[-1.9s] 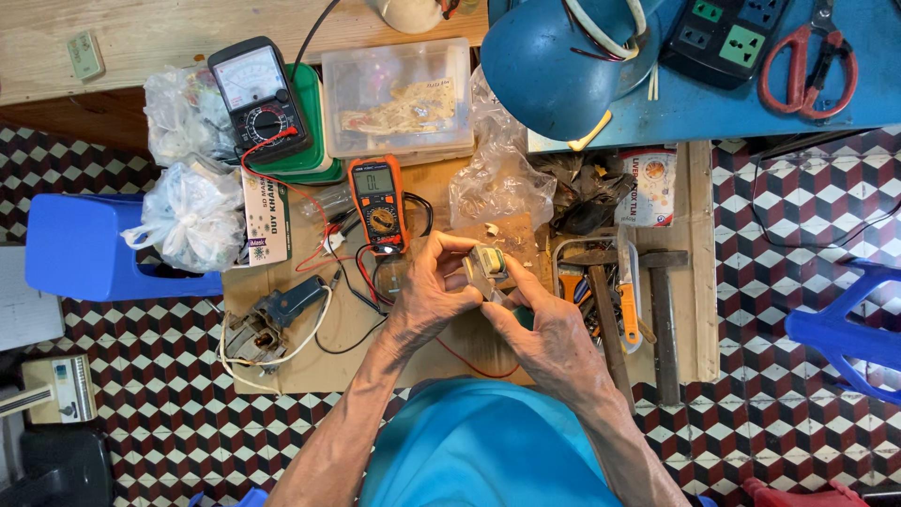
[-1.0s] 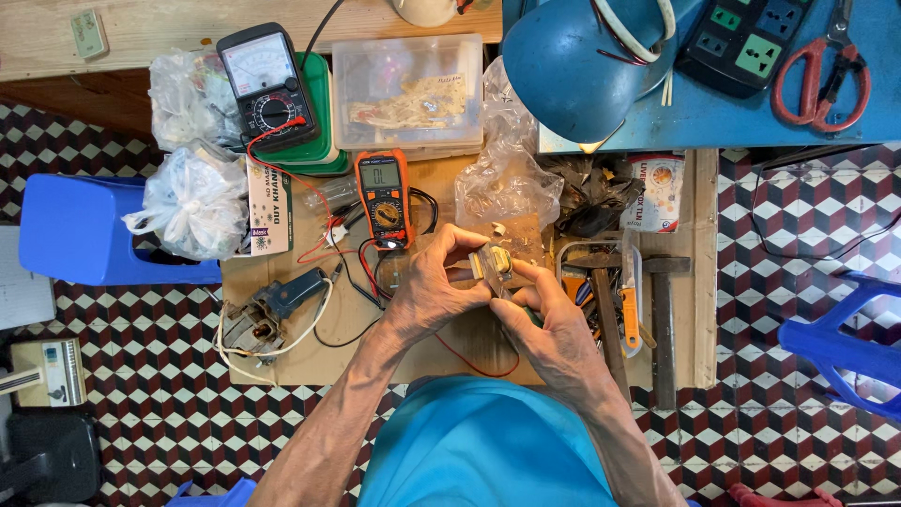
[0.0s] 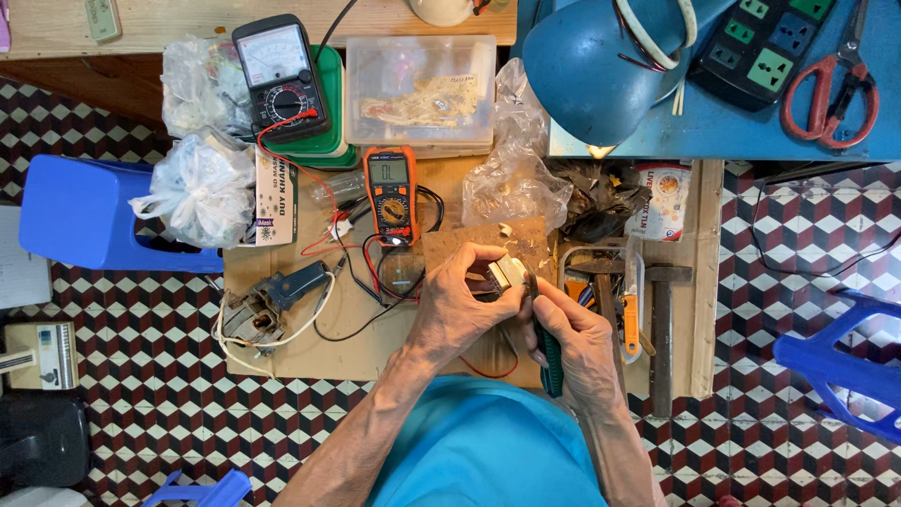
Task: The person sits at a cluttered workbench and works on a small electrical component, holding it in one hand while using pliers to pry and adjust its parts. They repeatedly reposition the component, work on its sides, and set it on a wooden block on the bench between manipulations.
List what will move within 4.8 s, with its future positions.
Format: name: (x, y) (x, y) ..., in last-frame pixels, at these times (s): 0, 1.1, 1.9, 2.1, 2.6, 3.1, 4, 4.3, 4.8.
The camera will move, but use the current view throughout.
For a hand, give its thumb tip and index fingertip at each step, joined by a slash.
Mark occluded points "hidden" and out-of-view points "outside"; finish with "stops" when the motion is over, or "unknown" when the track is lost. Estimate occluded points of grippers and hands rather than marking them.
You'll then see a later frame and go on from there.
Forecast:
small transformer with metal core: (507, 273) (506, 273) (505, 273) (504, 274) (505, 279) (466, 265) (476, 271) (475, 274) (479, 284)
green-handled metal hand tool: (545, 335) (548, 346) (547, 347) (544, 346) (547, 352) (535, 313) (514, 339) stops
left hand: (520, 293)/(499, 256) (517, 293)/(503, 256) (515, 294)/(501, 254) (516, 294)/(501, 255) (513, 300)/(498, 262) (472, 284)/(456, 252) (478, 290)/(467, 256) (476, 295)/(465, 258) (475, 296)/(476, 266)
right hand: (545, 306)/(530, 279) (547, 318)/(530, 282) (546, 317)/(531, 282) (542, 317)/(529, 283) (542, 311)/(527, 285) (531, 277)/(522, 261) (501, 318)/(503, 275) stops

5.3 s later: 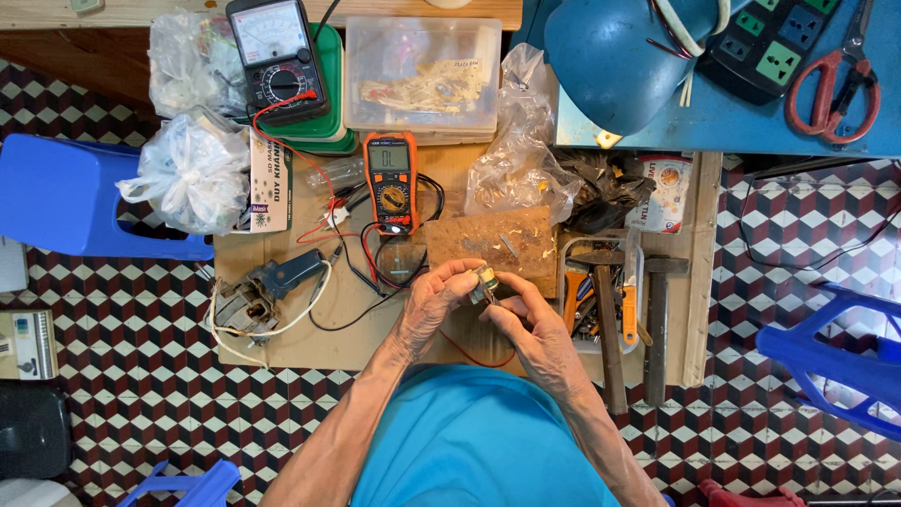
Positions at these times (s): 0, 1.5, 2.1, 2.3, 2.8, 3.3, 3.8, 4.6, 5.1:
small transformer with metal core: (481, 283) (477, 266) (469, 265) (471, 258) (462, 251) (458, 256) (461, 255) (535, 185) (533, 169)
green-handled metal hand tool: (508, 328) (505, 330) (501, 323) (506, 315) (495, 305) (487, 312) (506, 318) (560, 243) (561, 231)
left hand: (469, 279)/(481, 266) (461, 251)/(472, 246) (451, 244)/(466, 244) (453, 241)/(468, 250) (466, 271)/(453, 231) (461, 272)/(452, 239) (467, 276)/(452, 239) (532, 205)/(549, 150) (533, 186)/(536, 147)
right hand: (496, 313)/(499, 274) (486, 284)/(490, 255) (484, 286)/(484, 260) (489, 273)/(484, 252) (478, 263)/(478, 244) (469, 275)/(472, 248) (499, 279)/(491, 262) (557, 200)/(534, 199) (554, 183)/(534, 185)

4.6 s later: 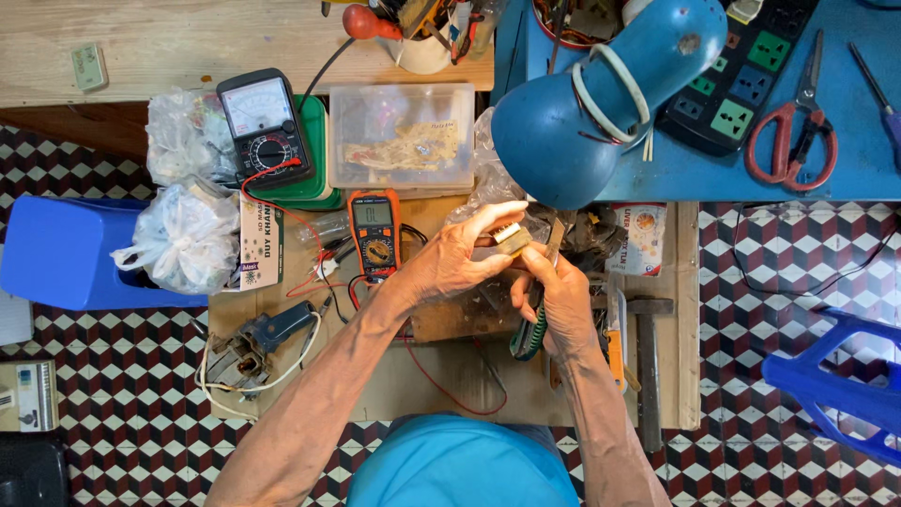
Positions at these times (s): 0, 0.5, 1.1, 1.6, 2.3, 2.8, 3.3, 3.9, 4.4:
small transformer with metal core: (511, 238) (509, 221) (508, 223) (507, 226) (505, 227) (503, 228) (504, 228) (502, 229) (467, 290)
green-handled metal hand tool: (539, 293) (540, 280) (536, 282) (536, 285) (535, 286) (534, 287) (535, 287) (533, 288) (523, 335)
left hand: (509, 258)/(522, 206) (509, 239)/(511, 201) (504, 241)/(510, 201) (500, 247)/(513, 201) (499, 249)/(508, 202) (498, 250)/(507, 203) (497, 251)/(508, 203) (498, 252)/(503, 197) (477, 308)/(464, 269)
right hand: (533, 252)/(512, 249) (530, 234)/(512, 235) (522, 238)/(505, 238) (520, 243)/(504, 240) (518, 245)/(501, 251) (517, 246)/(501, 250) (517, 246)/(500, 249) (516, 248)/(499, 246) (507, 297)/(500, 280)

